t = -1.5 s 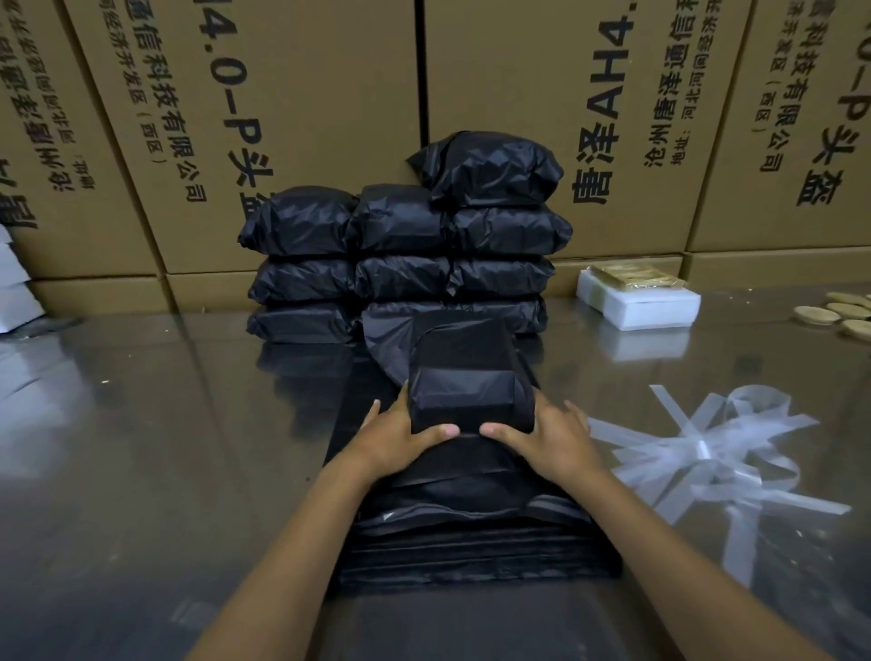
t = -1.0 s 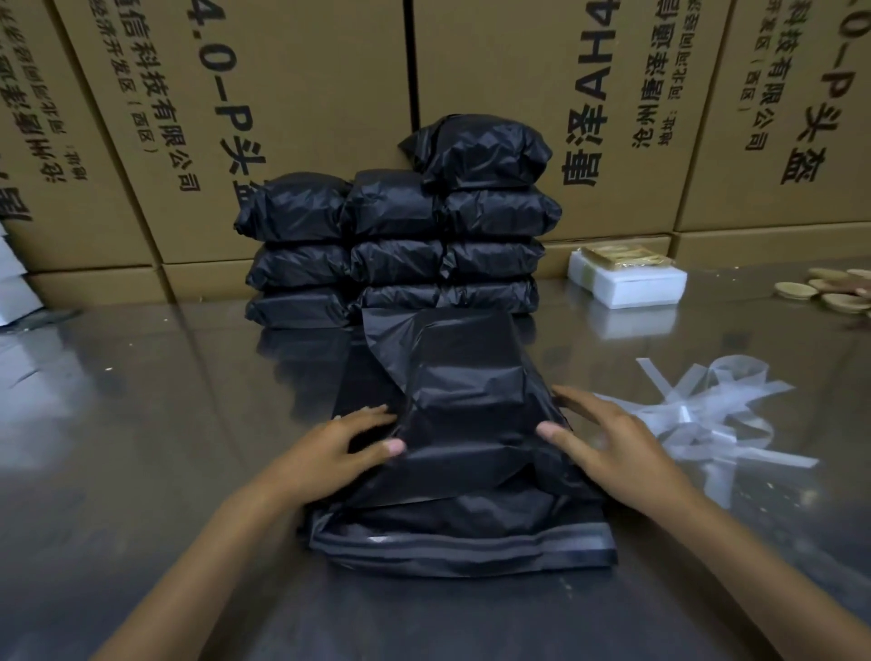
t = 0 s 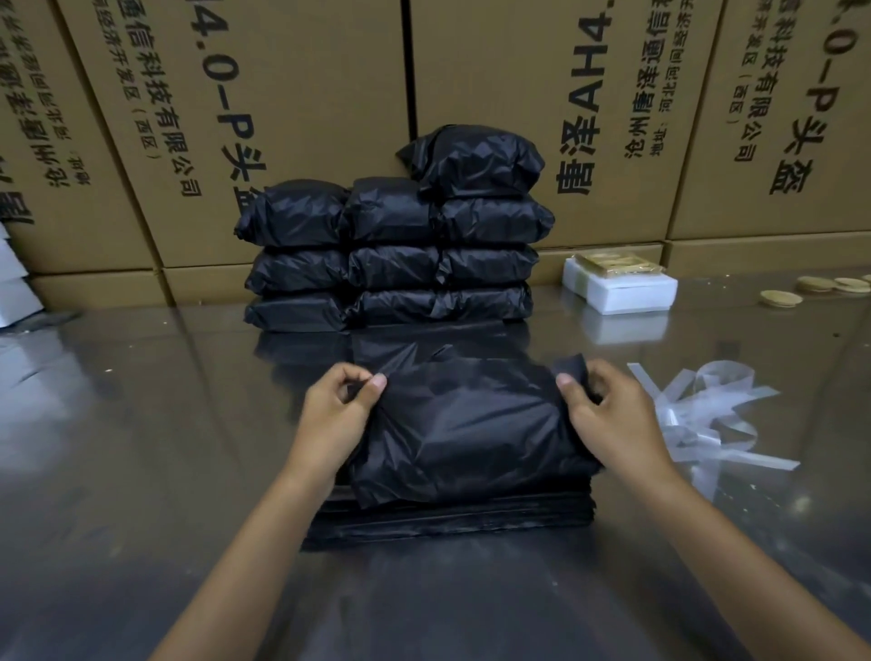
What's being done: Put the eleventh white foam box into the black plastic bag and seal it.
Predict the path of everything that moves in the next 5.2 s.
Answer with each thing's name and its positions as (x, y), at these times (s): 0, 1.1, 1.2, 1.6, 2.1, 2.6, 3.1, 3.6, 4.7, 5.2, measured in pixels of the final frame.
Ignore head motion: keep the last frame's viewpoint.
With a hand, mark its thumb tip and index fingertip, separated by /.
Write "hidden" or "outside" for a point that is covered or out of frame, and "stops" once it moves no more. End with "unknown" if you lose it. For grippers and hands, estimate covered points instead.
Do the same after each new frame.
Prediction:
black plastic mailer bag: (467, 423) (467, 425) (465, 426) (469, 428) (468, 430) (464, 426) (490, 424) (491, 407) (466, 373) (376, 107)
translucent adhesive liner strip: hidden hidden hidden hidden (366, 364) (459, 339) (564, 342) (641, 397) hidden hidden
left hand: (383, 375)/(377, 392) (368, 389)/(352, 354) (370, 391)/(356, 354) (374, 388)/(361, 360) (350, 373)/(353, 365) (374, 404)/(376, 409) (398, 418)/(398, 443) (562, 405)/(563, 379) (472, 361)/(446, 344) (374, 113)/(329, 78)
right hand: (560, 373)/(563, 393) (372, 379)/(355, 383) (367, 378)/(353, 384) (368, 369)/(361, 374) (375, 357)/(365, 362) (495, 295)/(489, 297) (619, 310)/(615, 307) (666, 387)/(662, 398) (479, 443)/(504, 338) (400, 100)/(428, 79)

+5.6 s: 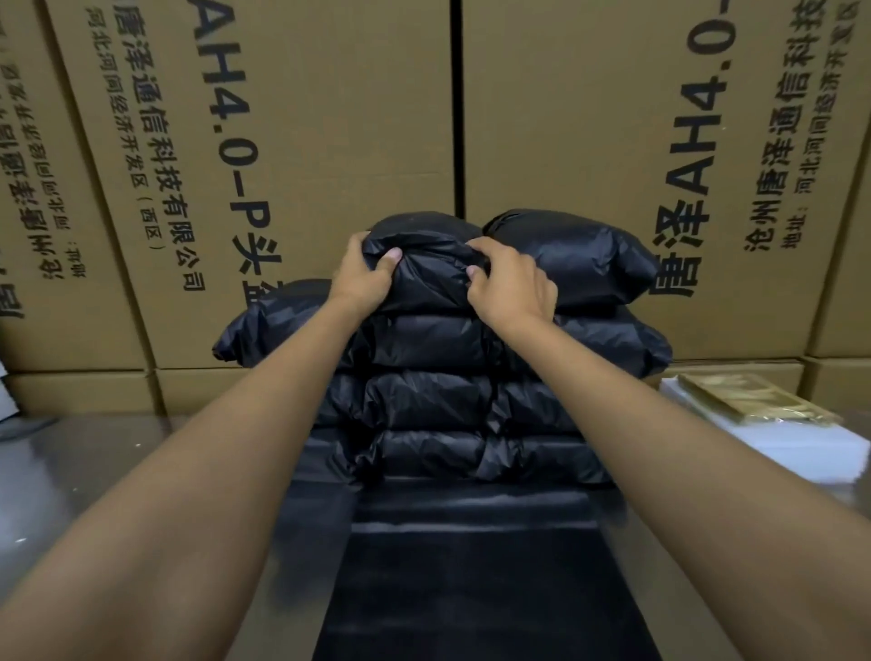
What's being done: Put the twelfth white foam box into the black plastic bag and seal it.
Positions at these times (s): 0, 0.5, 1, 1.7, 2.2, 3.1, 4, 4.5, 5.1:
white foam box with wooden piece taped on top: (769, 428) (769, 428) (769, 428) (769, 428) (783, 450) outside outside outside outside
black plastic mailer bag: (479, 579) (479, 579) (479, 579) (479, 579) (479, 579) (479, 579) outside outside outside
left hand: (398, 244)/(374, 236) (525, 368)/(507, 303) (726, 529)/(686, 470) (752, 471)/(725, 411) (764, 506)/(736, 451) outside outside outside outside
right hand: (477, 260)/(475, 233) (571, 399)/(543, 366) (784, 519)/(787, 500) (757, 479)/(751, 473) (781, 442)/(792, 462) outside unknown

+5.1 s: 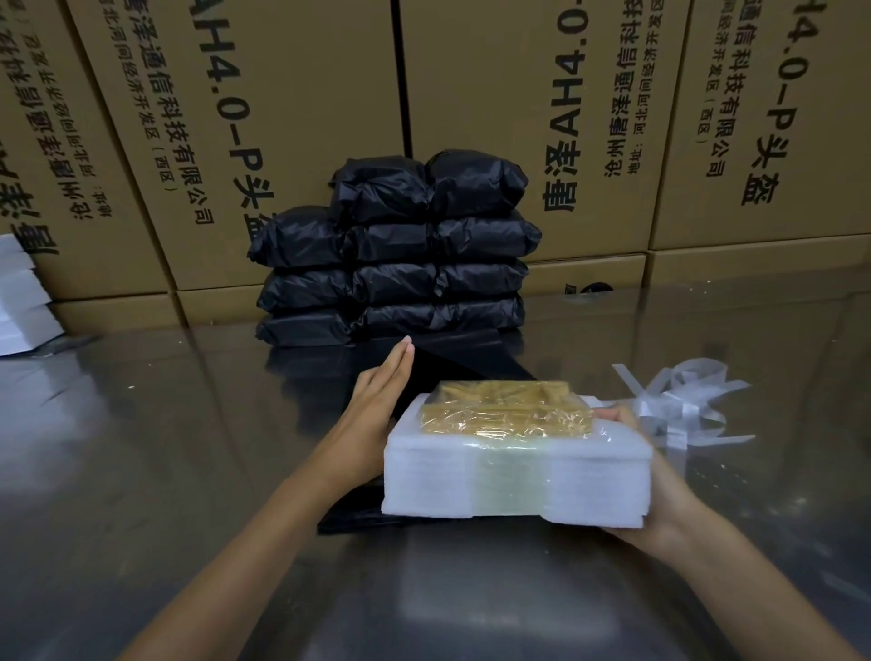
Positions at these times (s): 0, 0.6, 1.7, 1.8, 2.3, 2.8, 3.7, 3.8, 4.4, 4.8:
white foam box with wooden piece taped on top: (517, 455) (530, 415) (509, 397) (501, 398) hidden hidden hidden hidden hidden hidden
black plastic mailer bag: (442, 375) (428, 373) (488, 357) (485, 356) (487, 375) (480, 408) (482, 418) (483, 423) (473, 447) (457, 397)
translucent adhesive liner strip: hidden hidden hidden hidden (469, 456) (487, 496) (492, 508) (497, 524) (480, 554) hidden
left hand: (420, 438)/(409, 344) (436, 435)/(450, 349) (469, 358)/(444, 322) (453, 364)/(408, 351) (408, 386)/(433, 372) (421, 464)/(414, 462) (473, 399)/(440, 353) (469, 402)/(434, 352) (363, 514)/(414, 457) (385, 396)/(388, 407)
right hand: (593, 408)/(567, 430) (541, 398)/(535, 402) (503, 375)/(494, 387) (488, 380)/(485, 392) (487, 353)/(485, 345) (494, 434)/(498, 458) (487, 393)/(518, 348) (486, 394)/(512, 348) (600, 498)/(536, 440) (579, 415)/(553, 396)

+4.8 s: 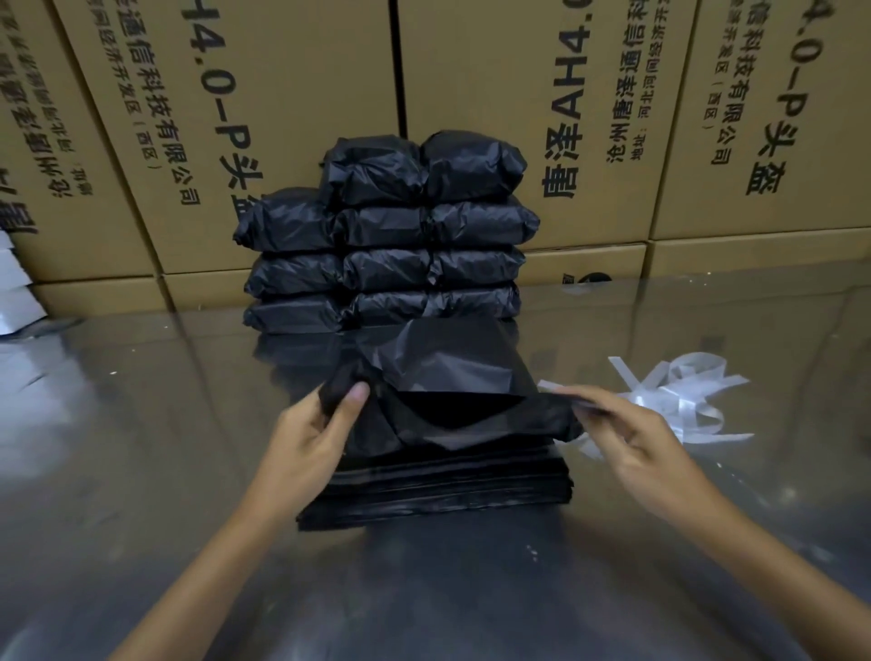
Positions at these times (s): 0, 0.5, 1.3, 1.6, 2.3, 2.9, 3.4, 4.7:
black plastic mailer bag: (449, 388) (465, 409) (480, 409) (476, 411) (468, 412) (483, 411) stops
translucent adhesive liner strip: hidden hidden hidden (369, 378) (391, 339) (514, 318) (645, 384) hidden
left hand: (367, 389)/(372, 400) (370, 370)/(368, 383) (365, 394)/(368, 382) (365, 373)/(345, 365) (362, 380)/(352, 370) (396, 397)/(375, 414) (488, 367)/(497, 367) (501, 346)/(485, 316)
right hand: (572, 411)/(545, 392) (552, 365)/(550, 386) (373, 342)/(367, 347) (366, 376)/(356, 370) (399, 319)/(390, 322) (519, 289)/(516, 292) (669, 389)/(664, 379) (530, 361)/(524, 333)

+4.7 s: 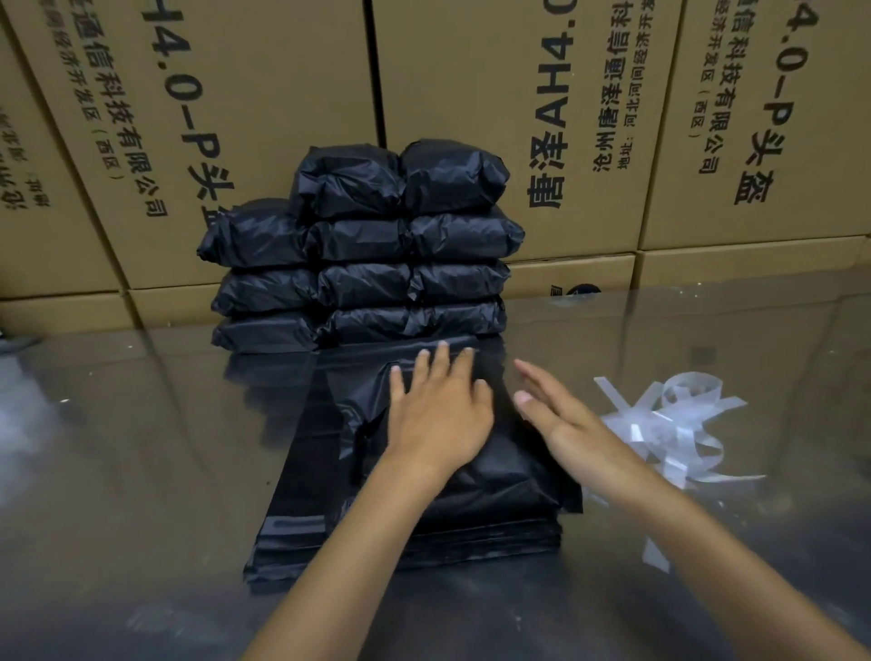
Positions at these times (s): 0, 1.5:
black plastic mailer bag: (460, 443) (391, 125)
left hand: (480, 375)/(464, 340) (385, 140)/(352, 102)
right hand: (511, 394)/(506, 360) (416, 128)/(428, 101)

